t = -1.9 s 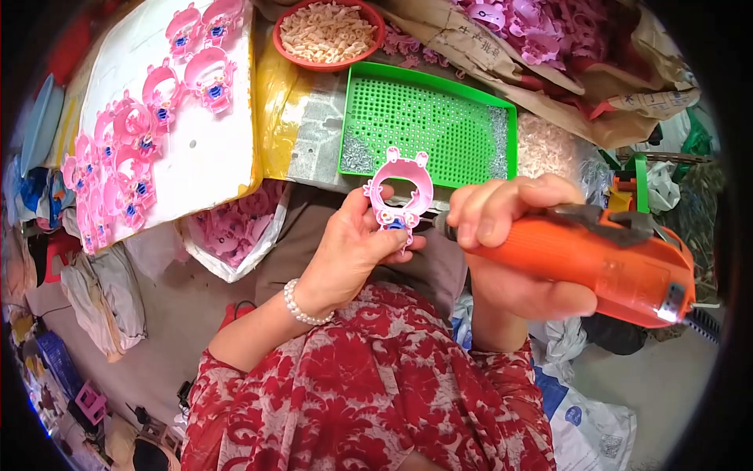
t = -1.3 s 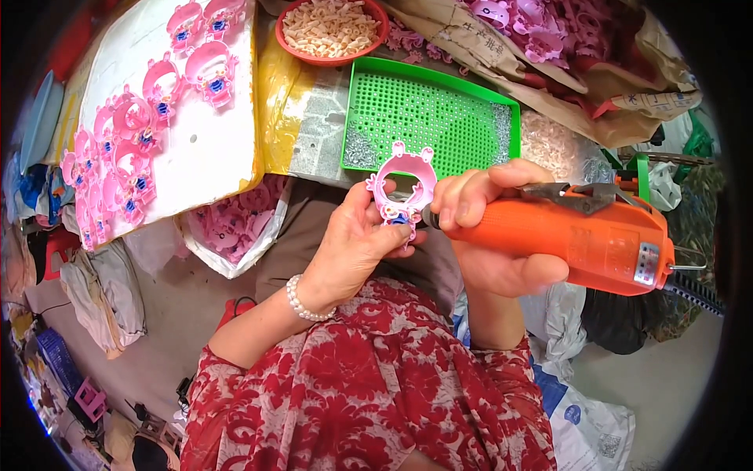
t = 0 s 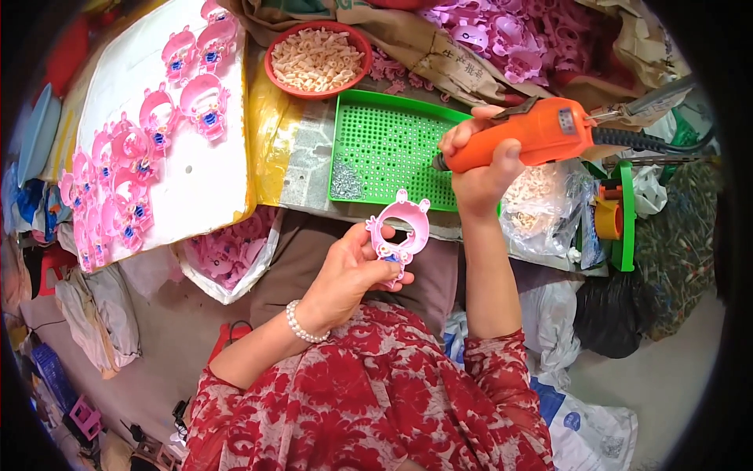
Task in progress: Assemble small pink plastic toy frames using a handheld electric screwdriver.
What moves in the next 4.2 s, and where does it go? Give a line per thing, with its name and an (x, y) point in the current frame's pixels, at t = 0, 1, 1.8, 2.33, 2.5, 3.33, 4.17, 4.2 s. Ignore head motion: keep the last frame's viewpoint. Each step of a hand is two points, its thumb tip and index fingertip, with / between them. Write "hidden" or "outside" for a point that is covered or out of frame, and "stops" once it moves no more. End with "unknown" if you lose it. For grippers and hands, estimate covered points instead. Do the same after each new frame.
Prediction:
orange electric screwdriver: (520, 138) (525, 147) (521, 266) (507, 266) (500, 270) (557, 238) (536, 221) (535, 219)
pink plastic toy frame: (399, 235) (399, 236) (399, 232) (397, 230) (393, 231) (349, 247) hidden hidden
left hand: (397, 265)/(394, 234) (397, 262)/(395, 234) (402, 251)/(396, 232) (405, 252)/(400, 234) (403, 256)/(397, 239) (343, 272)/(341, 240) (127, 240)/(119, 241) (120, 238)/(114, 241)
right hand: (523, 149)/(477, 109) (534, 161)/(479, 115) (541, 319)/(468, 208) (521, 310)/(452, 209) (512, 318)/(448, 221) (588, 284)/(532, 173) (554, 248)/(503, 168) (552, 248)/(503, 169)

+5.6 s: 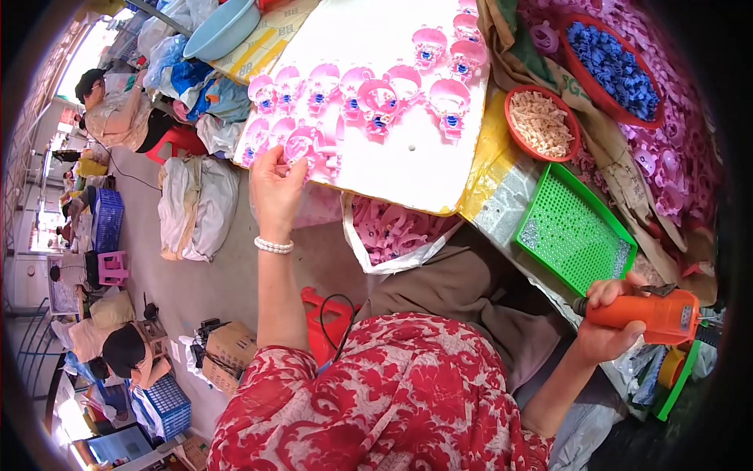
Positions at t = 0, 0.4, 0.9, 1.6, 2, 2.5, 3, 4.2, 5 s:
orange electric screwdriver: (641, 314) (640, 312) (640, 310) (648, 314) (655, 253) (646, 264) (642, 260) (622, 352) (605, 348)
pink plastic toy frame: (305, 148) (306, 148) (303, 147) (284, 147) (486, 268) (515, 291) (516, 291) (526, 286) (530, 288)
left hand: (298, 158)/(288, 148) (306, 163)/(285, 147) (304, 163)/(280, 148) (295, 166)/(287, 149) (478, 284)/(488, 264) (508, 309)/(516, 293) (509, 311)/(515, 296) (518, 311)/(524, 290) (520, 316)/(527, 288)
right hand: (643, 334)/(634, 270) (642, 330)/(630, 267) (643, 329)/(631, 267) (645, 335)/(645, 283) (649, 255)/(635, 228) (644, 274)/(627, 229) (639, 267)/(624, 229) (616, 397)/(614, 297) (591, 384)/(586, 297)

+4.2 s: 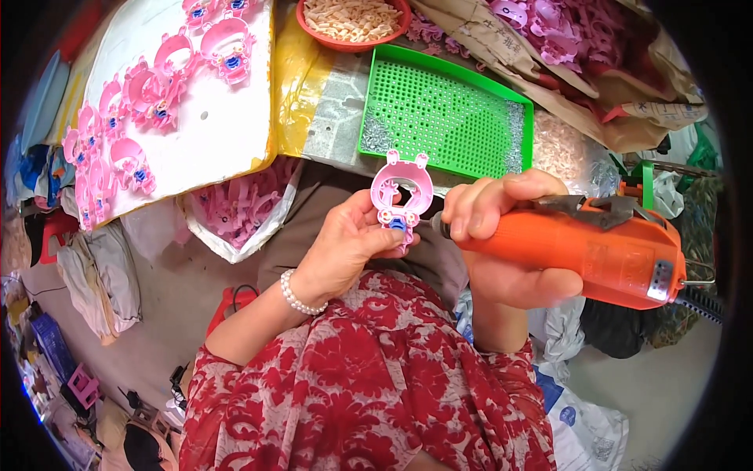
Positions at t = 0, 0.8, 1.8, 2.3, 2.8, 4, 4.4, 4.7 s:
orange electric screwdriver: (567, 250) (537, 249) (543, 126) (548, 131) (566, 245) (525, 241) (573, 239) (568, 218)
pink plastic toy frame: (400, 198) (408, 198) (421, 216) (423, 216) (421, 209) (414, 203) (416, 210) (398, 205)
left hand: (404, 230)/(403, 202) (411, 233)/(407, 198) (414, 246)/(418, 219) (416, 247)/(419, 218) (417, 238)/(423, 214) (417, 237)/(417, 211) (415, 241)/(419, 213) (398, 237)/(394, 200)
right hand: (581, 308)/(523, 176) (536, 301)/(478, 188) (550, 141)/(495, 89) (555, 143)/(497, 91) (583, 302)/(517, 180) (537, 292)/(468, 191) (598, 298)/(547, 163) (592, 279)/(533, 150)

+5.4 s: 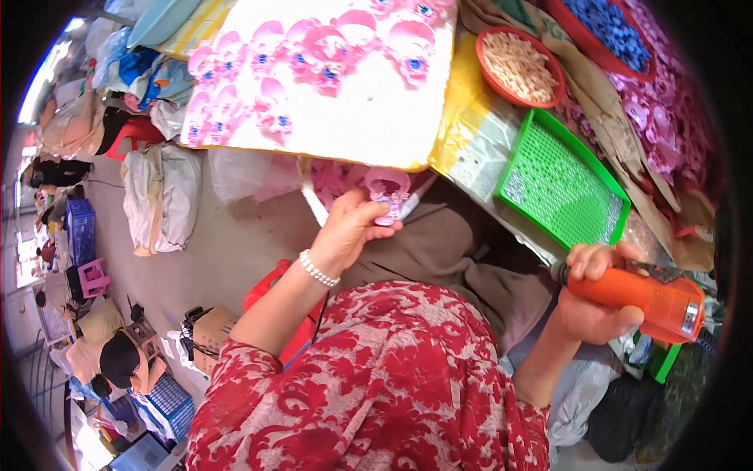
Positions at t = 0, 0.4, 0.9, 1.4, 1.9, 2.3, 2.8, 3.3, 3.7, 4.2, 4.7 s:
orange electric screwdriver: (635, 299) (633, 298) (633, 292) (633, 293) (658, 264) (649, 226) (641, 222) (639, 223) (655, 276) (623, 321) (611, 314)
pink plastic toy frame: (274, 111) (274, 111) (274, 111) (280, 100) (271, 106) (479, 237) (501, 249) (505, 247) stops
left hand: (386, 205)/(388, 202) (405, 159)/(406, 149) (315, 150)/(293, 148) (293, 110)/(268, 111) (275, 105)/(275, 90) (475, 238)/(487, 225) (496, 269)/(504, 245) (495, 278)/(507, 244) unknown
right hand: (641, 336)/(627, 239) (637, 331)/(626, 245) (637, 318)/(624, 241) (634, 317)/(622, 243) (657, 283)/(636, 217) (647, 236)/(624, 183) (637, 233)/(615, 181) (635, 231)/(617, 183) (660, 308)/(644, 209) (616, 372)/(613, 264) (604, 351)/(593, 251)

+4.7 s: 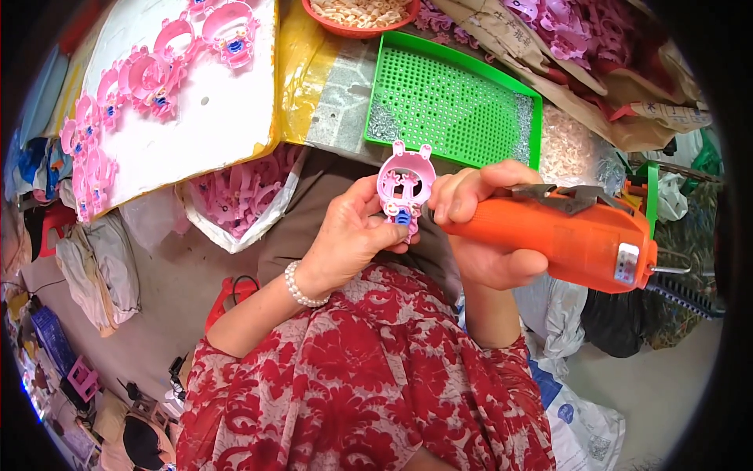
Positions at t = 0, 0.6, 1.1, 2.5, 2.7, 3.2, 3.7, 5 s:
orange electric screwdriver: (546, 234) (553, 244) (555, 120) (568, 239) (556, 238) (543, 237) (550, 230) (577, 194)
pink plastic toy frame: (405, 188) (413, 196) (421, 212) (429, 199) (428, 198) (425, 198) (428, 199) hidden
left hand: (408, 227)/(407, 184) (411, 231)/(410, 194) (418, 247)/(421, 218) (431, 232)/(431, 206) (431, 234)/(430, 206) (432, 237)/(430, 209) (430, 232)/(430, 207) (287, 170)/(283, 165)
right hand: (553, 281)/(494, 164) (558, 297)/(492, 179) (560, 136)/(504, 82) (580, 296)/(521, 171) (565, 295)/(503, 169) (543, 285)/(485, 169) (566, 285)/(500, 175) (594, 232)/(543, 136)

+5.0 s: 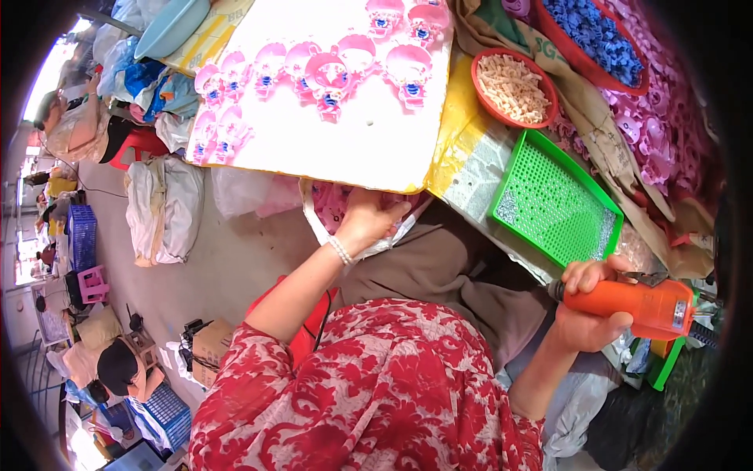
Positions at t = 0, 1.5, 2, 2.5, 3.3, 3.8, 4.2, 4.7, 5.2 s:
orange electric screwdriver: (627, 303) (625, 296) (637, 301) (645, 256) (626, 266) (632, 268) (635, 264) stops
pink plastic toy frame: (326, 79) (366, 112) (377, 135) (380, 128) (496, 264) (499, 268) (497, 270) (505, 271) (504, 270)
left hand: (407, 208)/(403, 202) (355, 114)/(336, 113) (365, 152)/(349, 117) (371, 149)/(363, 109) (475, 294)/(486, 262) (484, 298)/(493, 257) (481, 298)/(490, 259) (487, 300)/(496, 257) (488, 298)/(496, 254)
right hand: (630, 333)/(618, 253) (625, 320)/(611, 252) (631, 320)/(624, 255) (637, 265)/(619, 216) (623, 287)/(601, 216) (631, 289)/(609, 217) (632, 283)/(612, 226) (637, 282)/(618, 223) (634, 276)/(614, 223)

